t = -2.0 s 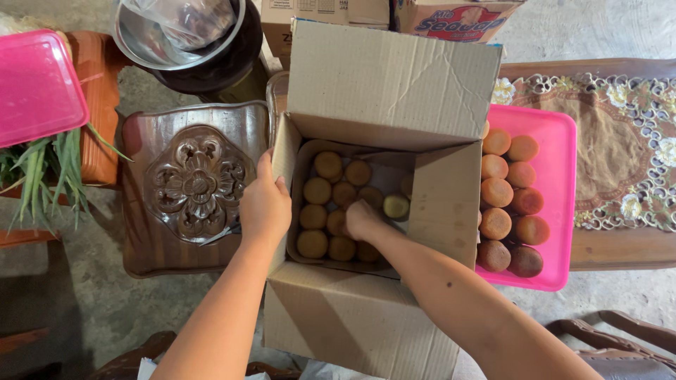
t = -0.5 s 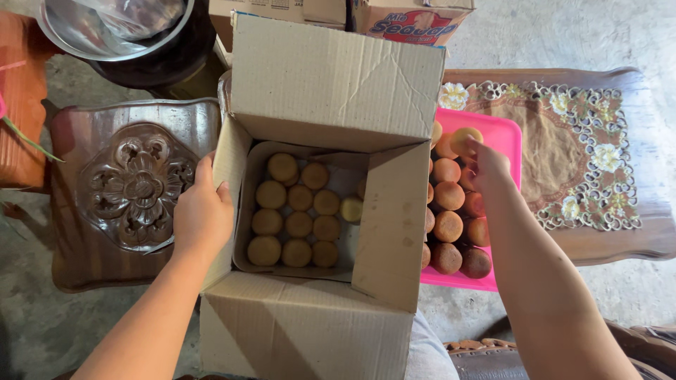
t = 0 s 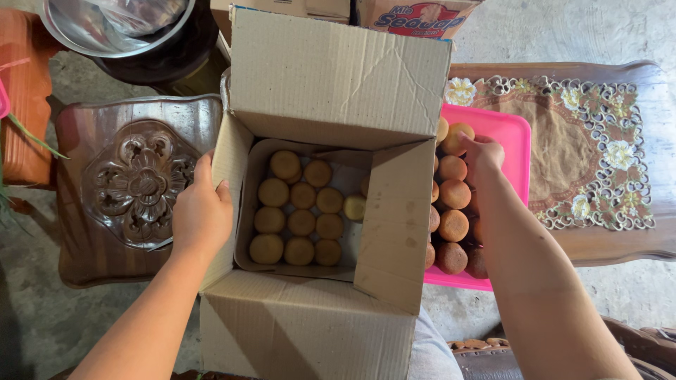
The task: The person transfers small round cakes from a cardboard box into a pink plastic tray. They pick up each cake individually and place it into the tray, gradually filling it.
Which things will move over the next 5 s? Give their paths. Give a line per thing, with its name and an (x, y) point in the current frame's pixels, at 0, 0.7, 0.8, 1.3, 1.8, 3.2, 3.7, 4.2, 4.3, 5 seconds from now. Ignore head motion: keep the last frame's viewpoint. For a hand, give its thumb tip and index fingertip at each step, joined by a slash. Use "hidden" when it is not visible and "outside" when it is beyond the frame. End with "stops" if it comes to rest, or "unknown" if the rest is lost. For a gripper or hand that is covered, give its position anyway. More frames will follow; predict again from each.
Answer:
round golden cake: (266, 248) (266, 248) (266, 248) (266, 248) (264, 247) (293, 190) (511, 143) (488, 142) (489, 140) (482, 142)
right hand: (461, 135)/(468, 140) (486, 98)/(517, 93) (482, 88)/(508, 73) (261, 242)/(267, 231) (267, 246)/(277, 225) (294, 199)/(309, 176) (516, 137)/(517, 143) (492, 135)/(495, 146) (493, 135)/(497, 146) (416, 133)/(425, 127)

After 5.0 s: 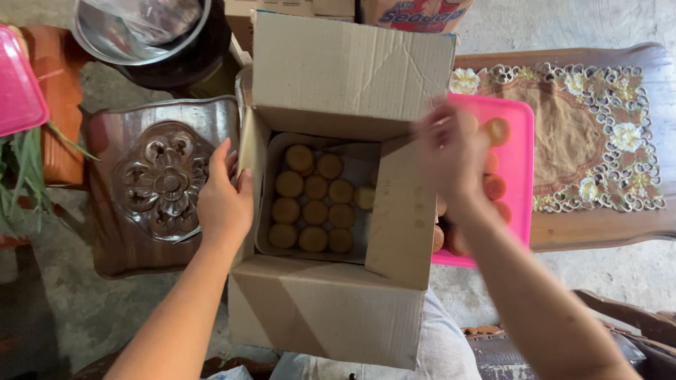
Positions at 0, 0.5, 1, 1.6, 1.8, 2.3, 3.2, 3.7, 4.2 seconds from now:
open cardboard box: (336, 198) (336, 198) (333, 192) (337, 194) (331, 191) (326, 192) (325, 193) (322, 190) (331, 190)
round golden cake: (299, 158) (299, 158) (298, 156) (294, 154) (292, 147) (455, 139) (488, 184) stops
left hand: (248, 172)/(225, 141) (241, 210)/(228, 190) (236, 209)/(226, 188) (238, 209)/(229, 189) (236, 207)/(227, 188) (235, 207)/(224, 186) (236, 206)/(221, 188) (239, 205)/(223, 191) (244, 206)/(229, 175)
right hand: (422, 123)/(431, 117) (313, 174)/(323, 171) (299, 167)/(309, 167) (297, 155)/(302, 154) (298, 148)/(306, 145) (473, 148)/(473, 146) (494, 185)/(503, 186) (497, 188)/(514, 182) (364, 147)/(368, 132)

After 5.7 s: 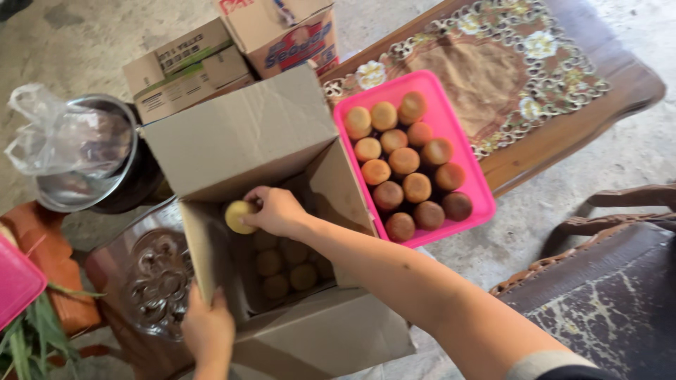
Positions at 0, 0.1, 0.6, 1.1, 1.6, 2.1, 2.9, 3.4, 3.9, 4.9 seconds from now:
round pale yellow cake: (242, 216) (250, 207) (424, 129) (380, 147) (367, 153) stops
round golden cake: (268, 263) (268, 263) (268, 263) (268, 263) (268, 263) (268, 263) (268, 263) (261, 264) (262, 259) (422, 151)
left hand: (221, 290)/(201, 275) (221, 292)/(201, 275) (218, 288)/(200, 275) (220, 289)/(197, 274) (219, 290)/(197, 275) (218, 283)/(194, 268) stops
right hand: (245, 222)/(251, 201) (254, 212)/(259, 192) (428, 132)/(428, 124) (377, 145)/(388, 140) (365, 152)/(378, 146) (365, 142)/(372, 129) (272, 260)/(280, 256) (265, 267)/(273, 266) (249, 263)/(256, 254) (423, 149)/(425, 145)

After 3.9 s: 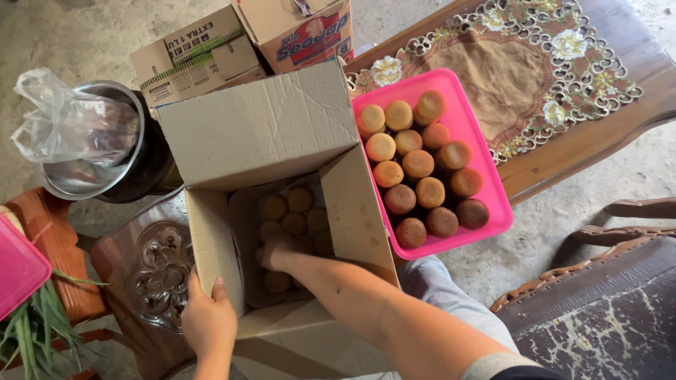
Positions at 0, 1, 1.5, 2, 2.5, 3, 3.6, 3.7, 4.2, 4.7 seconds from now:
round golden cake: (268, 255) (443, 156) (412, 138) (409, 142) (407, 144) (408, 142) (412, 146) stops
right hand: (255, 258)/(262, 249) (445, 153)/(446, 149) (414, 133)/(423, 134) (413, 135)/(414, 139) (407, 135)/(417, 135) (401, 149)/(422, 126) (404, 140)/(428, 113) (400, 135)/(419, 109) (298, 241)/(304, 229) (381, 255)/(379, 247)

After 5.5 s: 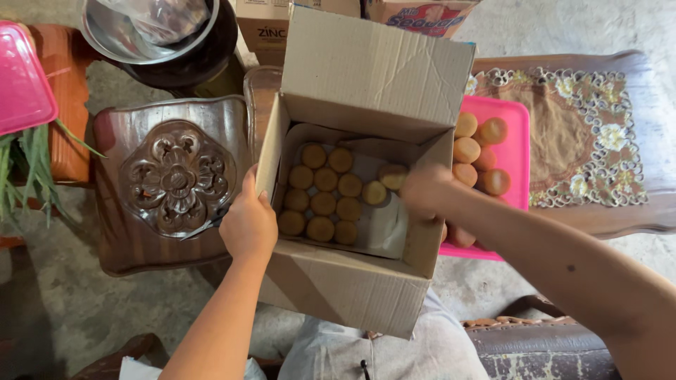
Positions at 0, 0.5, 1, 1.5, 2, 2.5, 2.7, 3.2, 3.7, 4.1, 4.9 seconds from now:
open cardboard box: (354, 190) (355, 190) (355, 194) (353, 190) (356, 181) (362, 190) (364, 190) (365, 185) (358, 185) (363, 192) (367, 189)
left hand: (264, 195)/(254, 167) (261, 193)/(255, 166) (267, 198)/(258, 168) (265, 198)/(258, 168) (268, 190)/(261, 166) (255, 182)/(266, 173) (262, 191)/(258, 181) (299, 258)/(317, 251) (299, 271)/(314, 231) (240, 213)/(251, 207) (311, 205)/(270, 177)
right hand: (439, 215)/(431, 210) (414, 175)/(416, 170) (486, 73)/(475, 77) (378, 164)/(361, 142) (376, 243)/(359, 223) (458, 285)/(453, 272) (401, 241)/(399, 198) (385, 278)/(364, 254) (407, 272)/(407, 264) (340, 294)/(328, 239) (314, 205)/(319, 169)

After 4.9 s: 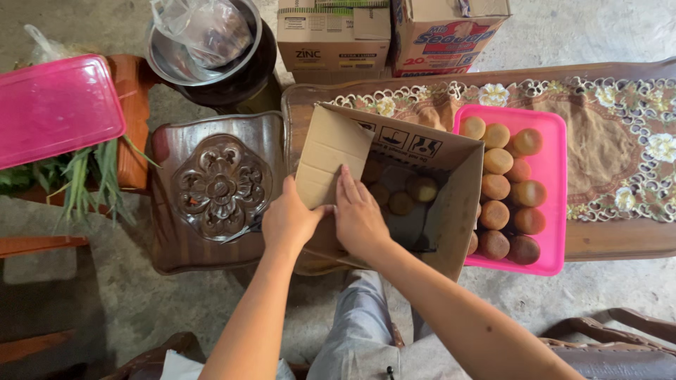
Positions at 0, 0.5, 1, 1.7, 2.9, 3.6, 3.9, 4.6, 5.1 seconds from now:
open cardboard box: (386, 195) (387, 192) (379, 189) (372, 191) (366, 190) (368, 189) (371, 186) (380, 185) (377, 187)
round yellow-brown cake: (421, 189) (421, 189) hidden hidden (540, 158) (524, 162) (525, 162) (534, 160) (534, 160)
left hand: (331, 209)/(294, 182) (296, 196)/(290, 179) (290, 196)/(282, 177) (289, 199)/(279, 181) (293, 195)/(278, 182) (294, 196)/(278, 177) (293, 195)/(278, 175) (297, 195)/(287, 177) (294, 197)/(283, 180)
right hand: (334, 209)/(340, 175) (304, 211)/(310, 169) (397, 182)/(398, 182) (408, 187)/(408, 186) (534, 162)/(549, 163) (529, 158)/(536, 163) (537, 158)/(536, 157) (445, 151)/(446, 146) (413, 184)/(412, 183)

